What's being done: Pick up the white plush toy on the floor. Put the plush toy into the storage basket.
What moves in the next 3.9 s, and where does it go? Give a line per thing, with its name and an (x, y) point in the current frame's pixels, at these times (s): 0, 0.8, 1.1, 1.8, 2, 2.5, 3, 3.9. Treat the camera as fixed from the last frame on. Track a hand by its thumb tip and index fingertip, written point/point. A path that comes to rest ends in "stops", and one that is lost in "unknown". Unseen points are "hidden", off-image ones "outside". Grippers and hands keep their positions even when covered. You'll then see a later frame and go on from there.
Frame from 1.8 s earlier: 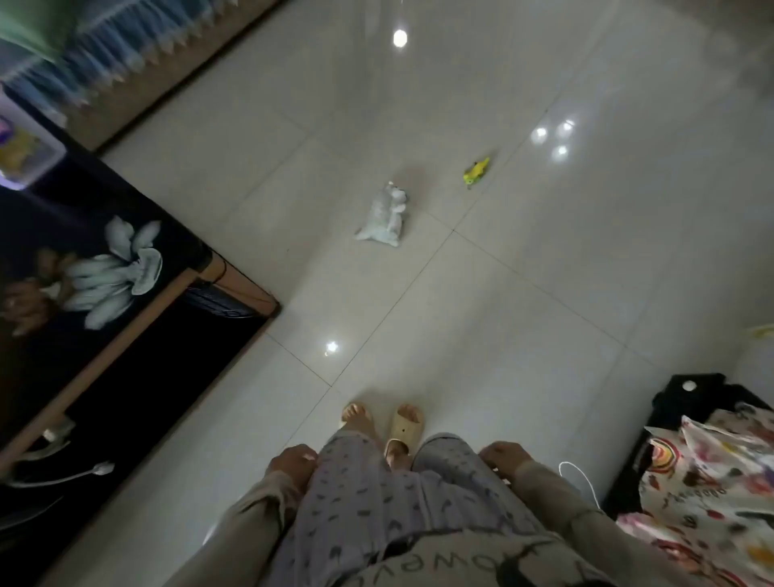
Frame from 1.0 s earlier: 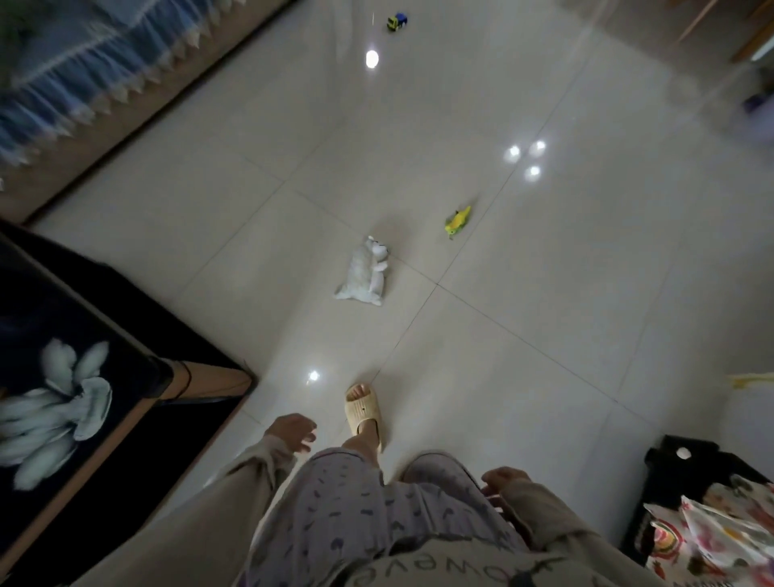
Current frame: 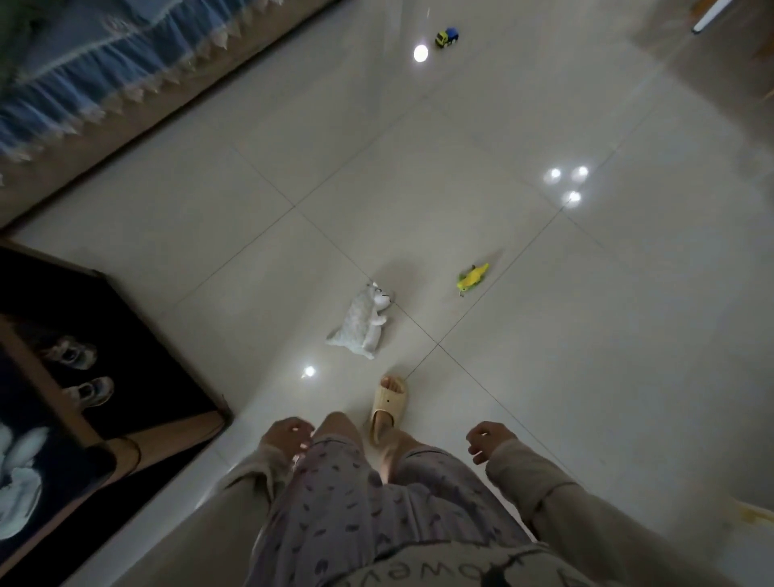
white plush toy: (363, 322) (363, 322) (363, 322) (361, 329) (366, 338) (382, 348) (387, 348) (458, 182)
left hand: (302, 437)/(311, 439) (323, 376)/(330, 375) (332, 344)/(335, 346) (336, 324)/(339, 334) (334, 321)/(337, 330) (338, 312)/(339, 316) (326, 306)/(329, 308) (409, 139)/(414, 141)
right hand: (474, 438)/(470, 444) (428, 360)/(425, 365) (402, 333)/(399, 334) (386, 297)/(388, 301) (402, 324)/(402, 326) (438, 358)/(440, 360) (467, 366)/(466, 367) (533, 192)/(533, 195)

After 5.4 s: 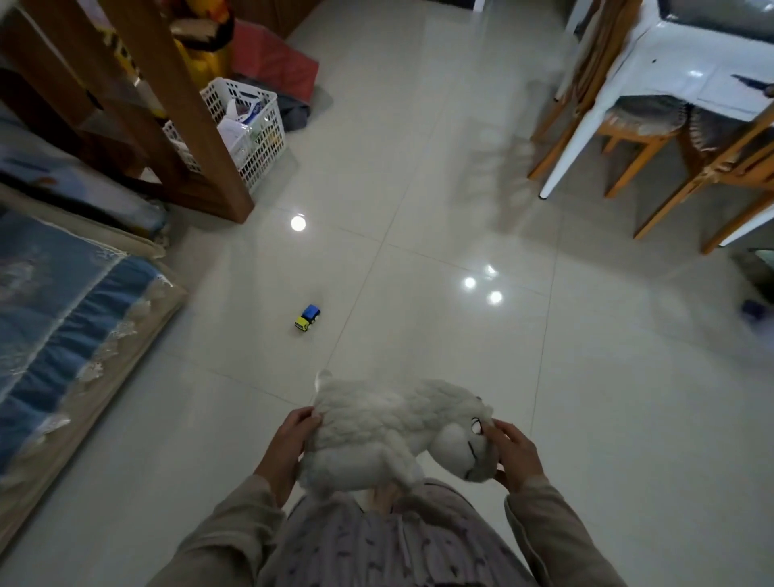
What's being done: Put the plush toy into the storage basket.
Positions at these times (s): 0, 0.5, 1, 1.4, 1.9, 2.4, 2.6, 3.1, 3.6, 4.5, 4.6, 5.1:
white plush toy: (393, 432) (387, 292) (405, 177) (415, 126) (391, 74) (346, 34) (331, 13) (284, 1) (239, 5) (223, 131) (226, 137) (224, 140)
left hand: (323, 414)/(330, 409) (323, 282)/(334, 280) (356, 158)/(362, 160) (371, 111)/(376, 114) (356, 76)/(359, 86) (312, 39)/(317, 34) (297, 13)/(300, 11) (256, 3)/outside (215, 11)/(216, 20) (201, 139)/(208, 138) (207, 143)/(213, 151) (224, 106)/(229, 114)
right hand: (478, 422)/(476, 426) (460, 273)/(460, 272) (471, 167)/(469, 169) (468, 113)/(466, 117) (432, 40)/(429, 38) (380, 6)/(376, 6) outside outside outside (235, 110)/(231, 114) (238, 113)/(236, 119) (245, 73)/(243, 75)

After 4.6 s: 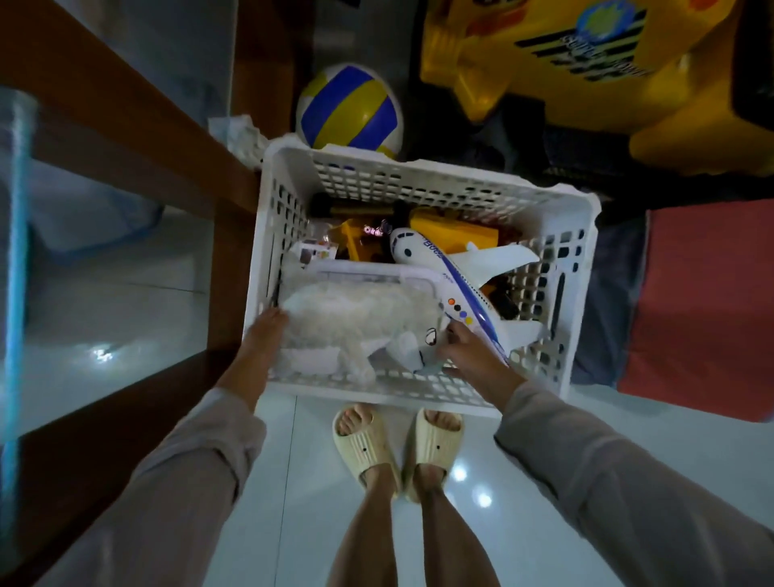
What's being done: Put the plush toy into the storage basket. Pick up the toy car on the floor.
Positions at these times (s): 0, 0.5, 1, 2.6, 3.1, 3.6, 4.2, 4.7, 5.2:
white plush toy: (358, 324) (341, 326) (341, 326) (341, 326) (341, 326) hidden hidden hidden hidden
left hand: (288, 314)/(293, 316) (315, 445)/(319, 439) outside unknown
right hand: (432, 353)/(432, 327) (509, 474)/(497, 469) outside outside outside outside outside outside outside/(69, 576)

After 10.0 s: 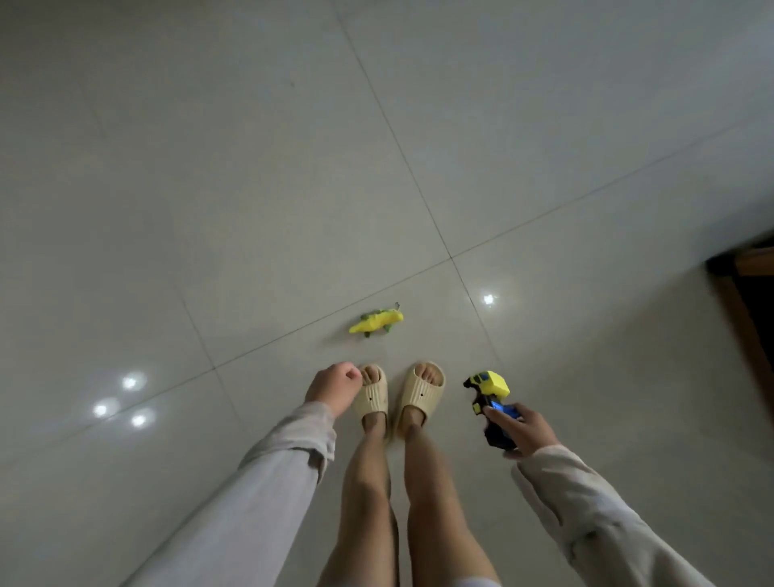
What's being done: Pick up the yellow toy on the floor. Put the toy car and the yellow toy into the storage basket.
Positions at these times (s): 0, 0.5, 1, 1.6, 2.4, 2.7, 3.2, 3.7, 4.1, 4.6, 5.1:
blue and yellow toy car: (495, 407) (453, 377) (445, 389) (507, 510) (404, 468) (264, 504) (104, 550) outside outside outside outside
yellow and green soft toy: (376, 322) (382, 319) (373, 346) (264, 477) outside outside outside outside outside outside outside
left hand: (356, 377)/(359, 382) (381, 327)/(369, 315) (379, 355)/(362, 351) (267, 496)/(252, 495) outside outside outside outside outside outside outside
right hand: (483, 411)/(492, 416) (446, 380)/(449, 382) (438, 390)/(444, 393) (491, 526)/(509, 520) (401, 490)/(422, 465) (268, 528)/(285, 489) (105, 579)/(139, 530) outside outside outside outside

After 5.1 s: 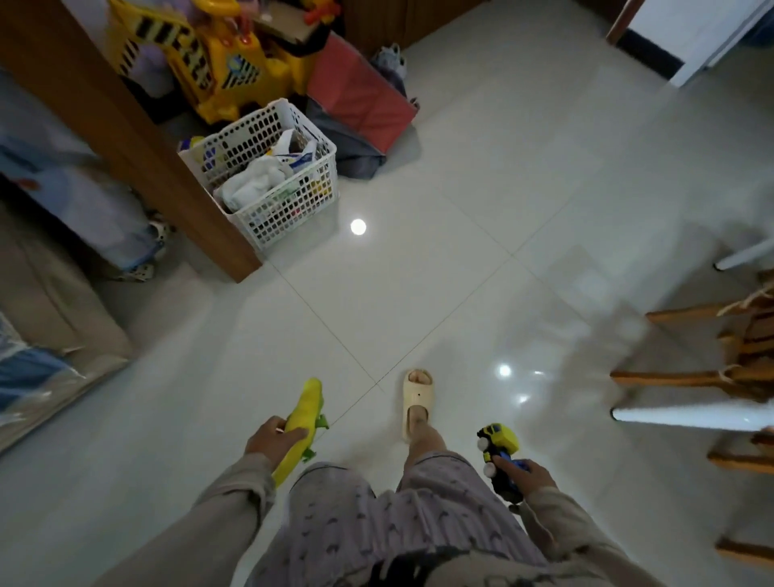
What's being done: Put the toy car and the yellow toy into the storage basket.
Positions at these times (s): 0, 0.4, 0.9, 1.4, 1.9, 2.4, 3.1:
blue and yellow toy car: (502, 459) (483, 302) (442, 212) (408, 147) (357, 81) (319, 112) (291, 156)
yellow and green soft toy: (300, 427) (321, 387) (291, 276) (269, 181) (270, 155) (271, 141) (275, 171)
left hand: (312, 426)/(293, 436) (332, 380)/(317, 401) (295, 273)/(286, 289) (271, 174)/(264, 191) (273, 148)/(269, 165) (273, 132)/(269, 150) (272, 178)/(267, 173)
right hand: (494, 464)/(506, 472) (479, 306)/(487, 313) (438, 216)/(448, 222) (404, 153)/(415, 156) (351, 85)/(363, 88) (314, 115)/(326, 115) (289, 159)/(298, 159)

